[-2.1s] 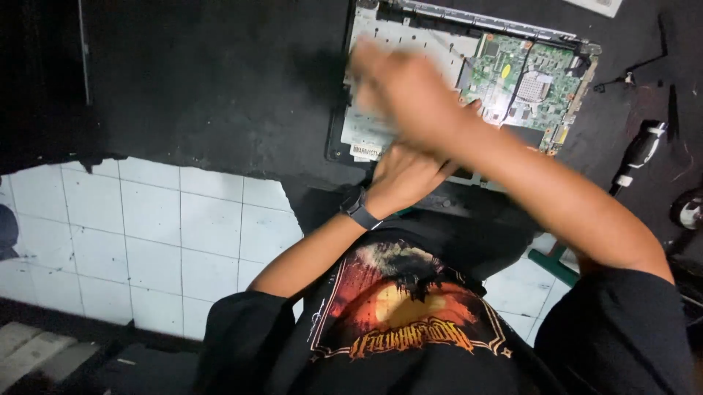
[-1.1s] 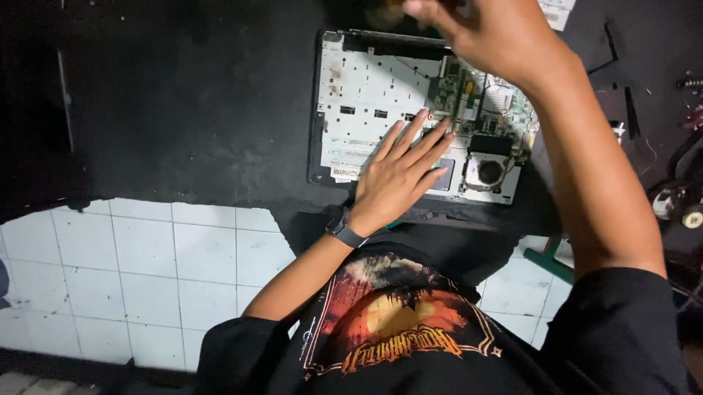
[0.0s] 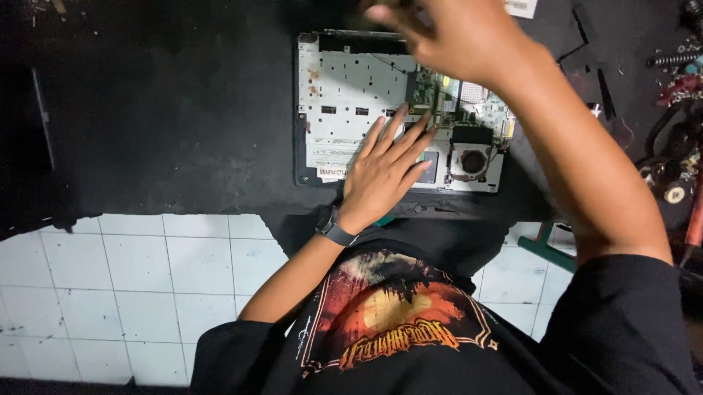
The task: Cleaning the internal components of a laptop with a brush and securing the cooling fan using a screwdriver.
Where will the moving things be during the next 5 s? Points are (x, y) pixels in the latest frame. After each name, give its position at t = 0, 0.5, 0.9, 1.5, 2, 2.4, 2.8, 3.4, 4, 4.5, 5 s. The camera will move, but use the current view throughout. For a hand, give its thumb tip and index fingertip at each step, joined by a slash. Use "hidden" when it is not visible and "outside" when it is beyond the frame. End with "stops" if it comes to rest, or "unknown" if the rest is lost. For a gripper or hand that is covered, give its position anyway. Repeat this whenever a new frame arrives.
wooden-handled paintbrush: (384, 11) (314, 30) (308, 60) (308, 72) (289, 174) (295, 159) (302, 107) (307, 131) (308, 95) (303, 164) (298, 175)
left hand: (433, 164)/(437, 126) (428, 164)/(434, 127) (428, 163)/(433, 131) (427, 164)/(430, 135) (426, 164)/(414, 163) (424, 163)/(410, 164) (427, 163)/(423, 149) (426, 165)/(417, 157) (420, 165)/(415, 158) (425, 166)/(412, 161) (425, 167)/(421, 156)
right hand: (382, 20)/(382, 17) (312, 44)/(319, 39) (326, 74)/(312, 58) (326, 77)/(310, 61) (296, 184)/(303, 175) (298, 166)/(302, 155) (322, 111)/(303, 99) (330, 131)/(319, 135) (325, 115)/(316, 111) (305, 178)/(319, 171) (303, 177)/(293, 163)

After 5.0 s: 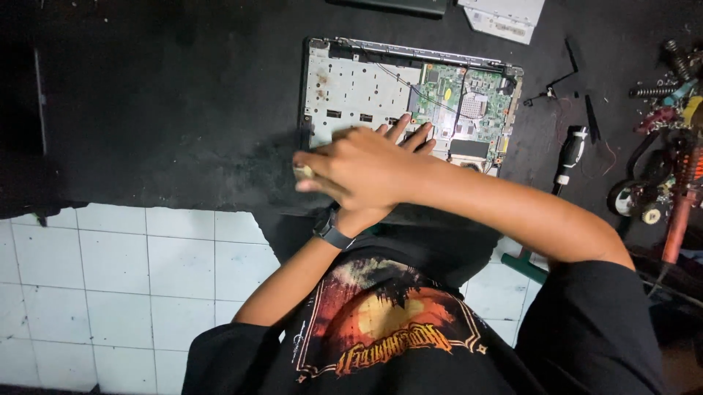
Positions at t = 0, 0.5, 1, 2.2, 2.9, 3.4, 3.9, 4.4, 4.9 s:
wooden-handled paintbrush: (305, 171) (450, 151) (499, 186) (491, 160) (435, 173) (406, 181) (406, 145) (317, 103) (461, 141)
left hand: (425, 174)/(420, 163) (430, 169)/(427, 157) (426, 166)/(441, 149) (384, 138)/(390, 101) (383, 139)/(388, 103) (382, 139)/(386, 102) (355, 126)/(363, 89) (317, 153)/(321, 150) (353, 110)/(351, 75)
right hand: (311, 173)/(301, 159) (443, 161)/(447, 158) (477, 191)/(490, 190) (483, 162)/(478, 165) (437, 175)/(425, 178) (427, 184)/(407, 194) (407, 137)/(391, 140) (321, 112)/(320, 109) (461, 146)/(465, 148)

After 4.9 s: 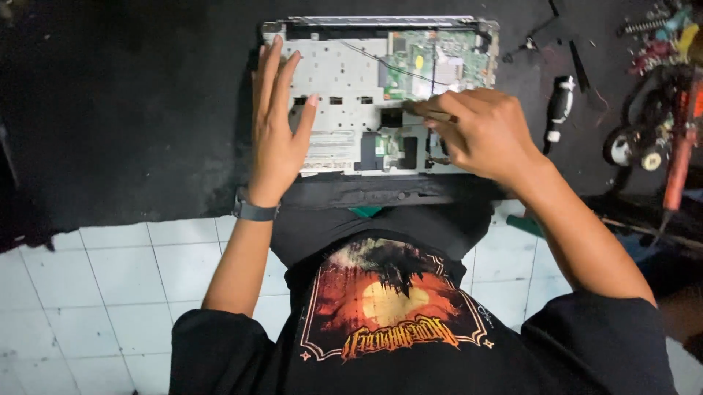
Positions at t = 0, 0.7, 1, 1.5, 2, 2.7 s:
wooden-handled paintbrush: (434, 112) (418, 157) (481, 131) (551, 128) (494, 194) (463, 162)
left hand: (313, 97)/(303, 60) (332, 97)/(325, 57) stops
right hand: (434, 118)/(439, 120) (447, 167)/(429, 166) (484, 136)/(470, 133) (551, 129)/(542, 131) (498, 186)/(497, 196) (462, 153)/(461, 163)

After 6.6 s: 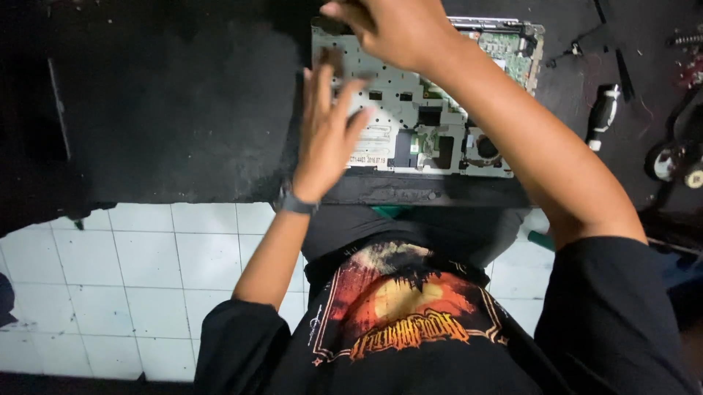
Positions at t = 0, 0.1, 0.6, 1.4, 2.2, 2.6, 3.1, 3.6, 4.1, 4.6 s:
wooden-handled paintbrush: (343, 9) (339, 8) (326, 40) (380, 92) (423, 154) (475, 137) (528, 128) (524, 111) (510, 119) (526, 116)
left hand: (372, 107)/(368, 79) (405, 147)/(408, 124) (246, 161)/(249, 153) (281, 144)/(285, 135) (373, 102)/(363, 63) stops
right hand: (331, 7)/(350, 16) (330, 13)/(353, 22) (324, 44)/(331, 44) (395, 111)/(376, 118) (448, 165)/(418, 164) (491, 152)/(485, 163) (530, 128)/(521, 134) (522, 112)/(519, 114) (508, 130)/(506, 130) (537, 124)/(533, 115)

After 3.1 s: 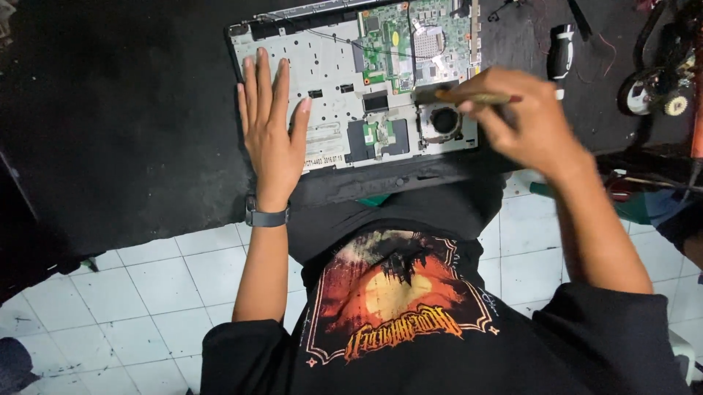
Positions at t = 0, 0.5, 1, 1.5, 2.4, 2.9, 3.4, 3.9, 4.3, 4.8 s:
wooden-handled paintbrush: (467, 98) (453, 83) (444, 93) (458, 87) (430, 90) (442, 84) (464, 72) (446, 76) (448, 79) (594, 27)
right hand: (470, 96)/(464, 104) (454, 84)/(452, 86) (448, 103)/(446, 103) (476, 91)/(469, 82) (439, 89)/(439, 98) (450, 87)/(450, 89) (476, 75)/(473, 78) (463, 80)/(468, 79) (445, 87)/(463, 87) (573, 21)/(588, 60)

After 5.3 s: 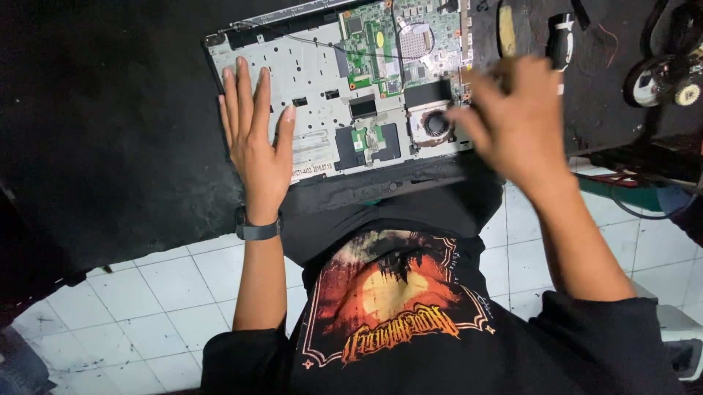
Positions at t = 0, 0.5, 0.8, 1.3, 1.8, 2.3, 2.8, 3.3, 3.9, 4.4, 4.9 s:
black speaker bar with red wires: (580, 13) (580, 13) (580, 13) (580, 13) (580, 13) (580, 13) (580, 13) (587, 2) outside (350, 152) (315, 132)
black L-shaped hinge bracket: outside outside outside outside outside outside outside outside outside (416, 129) outside
left hand: (290, 108)/(264, 71) (289, 109)/(263, 72) (289, 109)/(264, 72) (305, 116)/(267, 73) (334, 133)/(311, 91) (333, 129)/(311, 84) (332, 132)/(310, 88) (330, 134)/(310, 93) (320, 137)/(313, 103) (352, 153)/(350, 144) (282, 168)/(309, 158)
right hand: (444, 112)/(464, 69) (411, 136)/(421, 87) (404, 140)/(410, 98) (453, 103)/(473, 70) (455, 103)/(462, 79) (450, 102)/(459, 79) (507, 47)/(513, 47) outside outside (396, 154)/(403, 130) (645, 4)/(691, 10)

